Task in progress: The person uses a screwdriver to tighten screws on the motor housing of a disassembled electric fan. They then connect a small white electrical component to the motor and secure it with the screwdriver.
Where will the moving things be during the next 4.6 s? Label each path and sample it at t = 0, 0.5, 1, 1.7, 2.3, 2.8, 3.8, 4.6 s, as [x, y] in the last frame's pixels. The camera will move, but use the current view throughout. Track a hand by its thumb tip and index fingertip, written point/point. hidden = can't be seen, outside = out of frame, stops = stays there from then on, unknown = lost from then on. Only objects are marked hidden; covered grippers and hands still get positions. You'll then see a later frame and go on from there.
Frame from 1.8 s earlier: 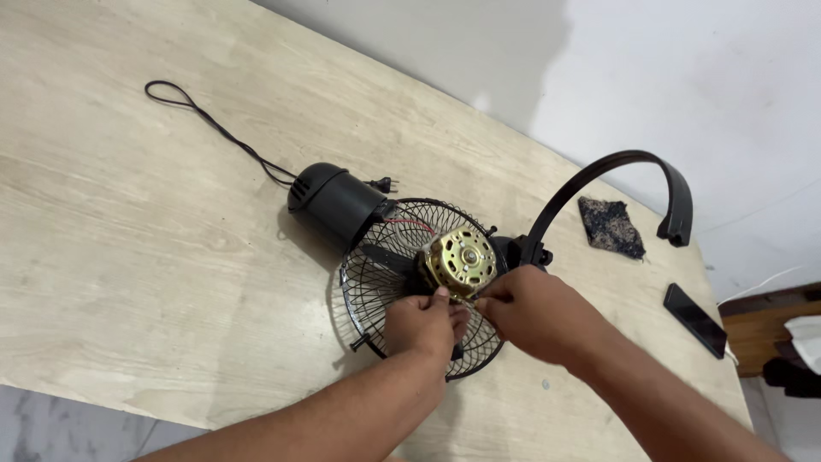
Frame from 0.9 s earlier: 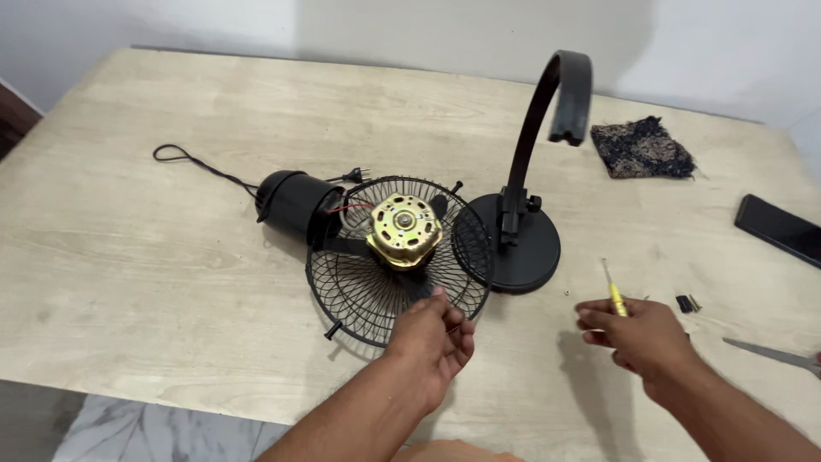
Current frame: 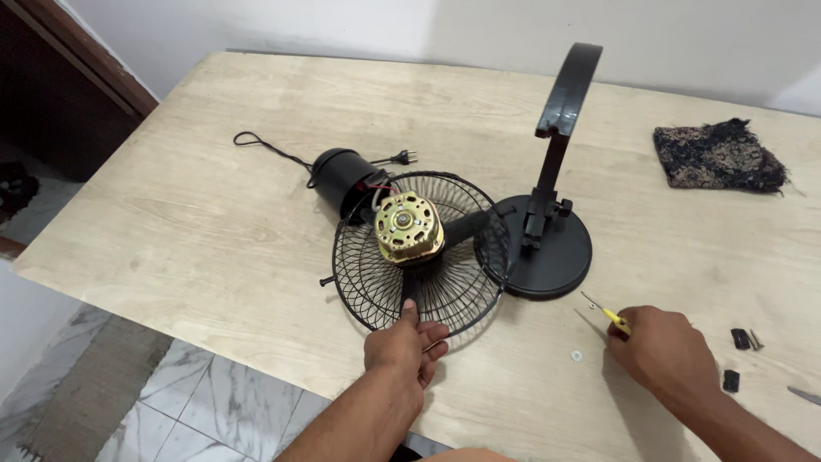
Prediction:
fan head with brass motor, wire grille and wired rear cover: [417, 252] [418, 251] [396, 254] [386, 277] stops
yellow screwdriver with red cap: [614, 318] [590, 291] [509, 244] [467, 225] [445, 230] [450, 232] [452, 238] [448, 243]
small metal screw: hidden hidden hidden [436, 246] [422, 249] [421, 251] [421, 248] [414, 251]
left hand: [410, 302]/[436, 326] [412, 232]/[380, 262] [417, 239]/[388, 254] [369, 259]/[371, 257] [372, 265]/[365, 259] [373, 264]/[367, 257] [387, 287]/[397, 243] [378, 280]/[396, 249]
right hand: [615, 341]/[619, 335] [574, 305]/[581, 306] [483, 253]/[484, 258] [448, 238]/[444, 244] [423, 249]/[427, 254] [426, 253]/[430, 251] [438, 244]/[431, 251] [432, 246]/[425, 253]

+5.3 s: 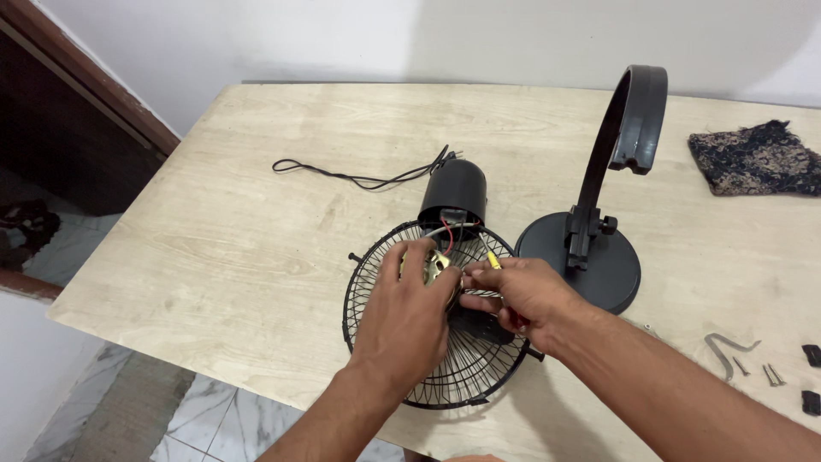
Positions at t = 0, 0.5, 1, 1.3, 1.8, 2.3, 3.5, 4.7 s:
fan head with brass motor, wire grille and wired rear cover: [440, 308] [440, 305] [435, 307] [433, 305] [440, 305] [437, 303] [430, 294] [418, 284]
yellow screwdriver with red cap: [494, 261] [496, 259] [494, 262] [498, 264] [500, 263] [491, 268] [491, 273] [638, 304]
left hand: [435, 309]/[451, 271] [430, 312]/[448, 295] [436, 317]/[453, 277] [431, 319]/[457, 278] [416, 294]/[346, 308] [404, 284]/[349, 281] [390, 270]/[342, 263] [481, 327]/[518, 339]
right hand: [479, 274]/[471, 277] [476, 278]/[475, 279] [481, 277]/[474, 284] [485, 278]/[480, 285] [484, 279]/[479, 285] [473, 285]/[473, 289] [474, 284]/[471, 286] [631, 330]/[638, 318]

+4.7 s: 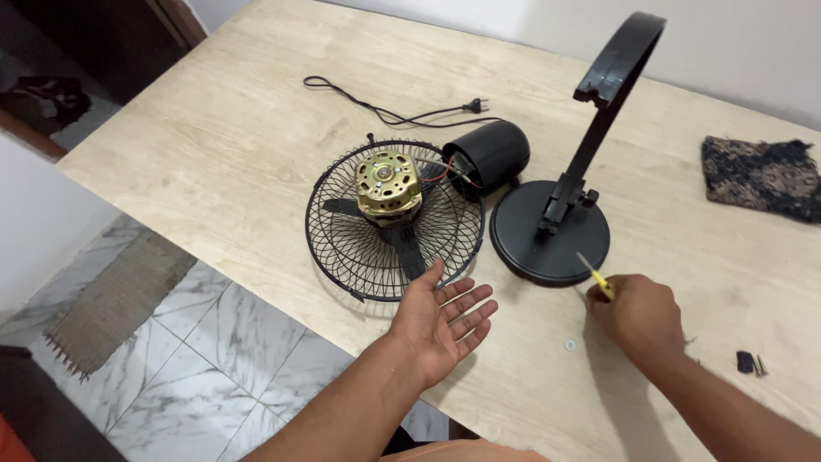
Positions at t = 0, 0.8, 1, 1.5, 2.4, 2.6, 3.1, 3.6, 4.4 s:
yellow screwdriver with red cap: [600, 281] [504, 232] [485, 210] [469, 193] [460, 196] [459, 199] [468, 195] [476, 194] [498, 217]
left hand: [438, 260]/[472, 282] [451, 258]/[456, 258] [429, 244]/[431, 244] [416, 243]/[402, 235] [400, 243]/[383, 227] [402, 241]/[384, 230] [420, 227]/[430, 230] [426, 228]/[431, 232] [411, 235]/[414, 241]
right hand: [586, 303]/[597, 295] [471, 255]/[465, 249] [458, 233]/[449, 227] [441, 207]/[435, 208] [433, 218]/[429, 217] [433, 222]/[432, 221] [443, 218]/[443, 219] [453, 214]/[452, 213] [491, 194]/[484, 211]

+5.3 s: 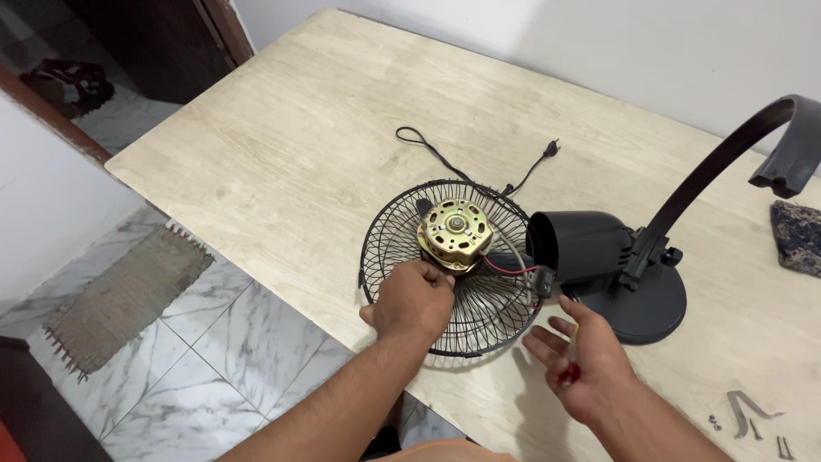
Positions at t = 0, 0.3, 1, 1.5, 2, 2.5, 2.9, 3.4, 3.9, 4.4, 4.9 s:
yellow screwdriver with red cap: [572, 349] [592, 289] [502, 256] [500, 248] [502, 247] [499, 242] [496, 242] [497, 239] [499, 244] stops
left hand: [449, 284]/[445, 291] [447, 280]/[449, 290] [455, 278]/[458, 289] [456, 279]/[461, 283] [454, 278]/[463, 283] [451, 277]/[458, 281] [453, 277]/[456, 279] [454, 276]/[456, 279] [456, 275]/[458, 280] [454, 272]/[455, 277] [447, 270]/[451, 274]
right hand: [568, 301]/[548, 319] [560, 290]/[557, 299] [474, 270]/[484, 284] [474, 264]/[486, 271] [474, 265]/[477, 275] [472, 264]/[481, 274] [470, 267]/[484, 274] [465, 266]/[483, 271] [468, 264]/[475, 276] [467, 278]/[473, 285] [468, 273]/[468, 279]

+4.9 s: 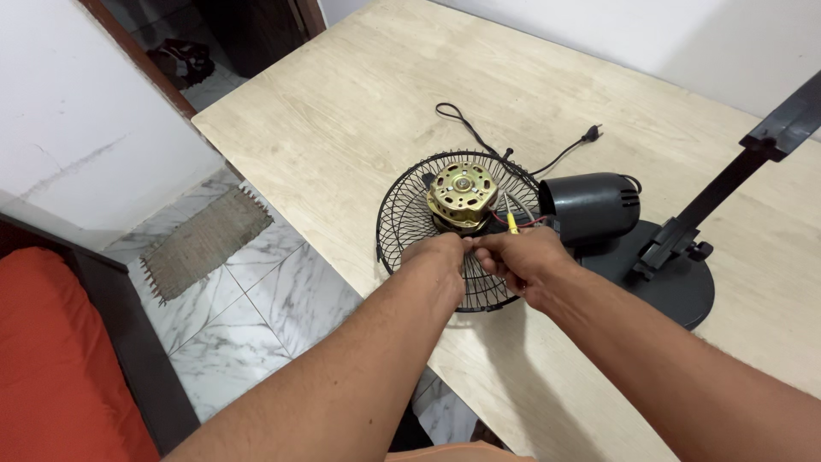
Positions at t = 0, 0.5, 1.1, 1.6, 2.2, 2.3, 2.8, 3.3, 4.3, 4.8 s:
yellow screwdriver with red cap: [512, 223] [508, 212] [506, 207] [507, 210] [504, 205] [502, 204] [501, 204] [505, 201] [554, 215] [513, 216]
left hand: [460, 239]/[463, 243] [464, 232]/[468, 237] [463, 229]/[470, 236] [464, 227]/[471, 236] [468, 229]/[477, 240] [469, 229]/[478, 240] [462, 226]/[474, 238] [440, 195]/[464, 224] [473, 208]/[471, 229] [477, 227]/[478, 247]
right hand: [478, 243]/[476, 247] [476, 226]/[482, 238] [474, 226]/[481, 237] [467, 226]/[480, 236] [468, 228]/[479, 237] [467, 227]/[478, 236] [467, 227]/[481, 231] [470, 216]/[481, 226] [559, 234]/[552, 210] [534, 228]/[516, 212]

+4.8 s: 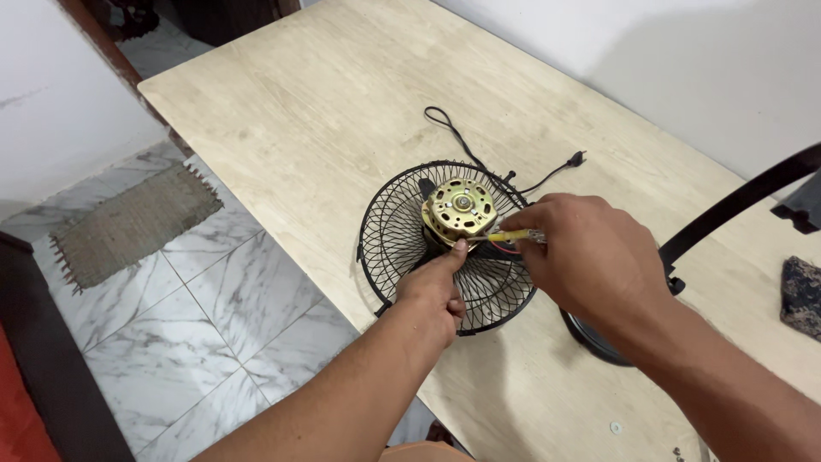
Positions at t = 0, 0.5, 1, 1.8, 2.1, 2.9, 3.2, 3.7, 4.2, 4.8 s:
yellow screwdriver with red cap: [508, 236] [504, 228] [499, 230] [493, 224] [489, 222] [484, 207] [485, 212] [481, 213] stops
right hand: [529, 251]/[510, 232] [520, 245]/[504, 230] [520, 238]/[494, 229] [519, 231]/[491, 220] [525, 216]/[484, 220] [499, 199]/[489, 186] [493, 208]/[497, 185] [473, 181]/[510, 185] [460, 180]/[511, 196] [480, 177]/[500, 178]

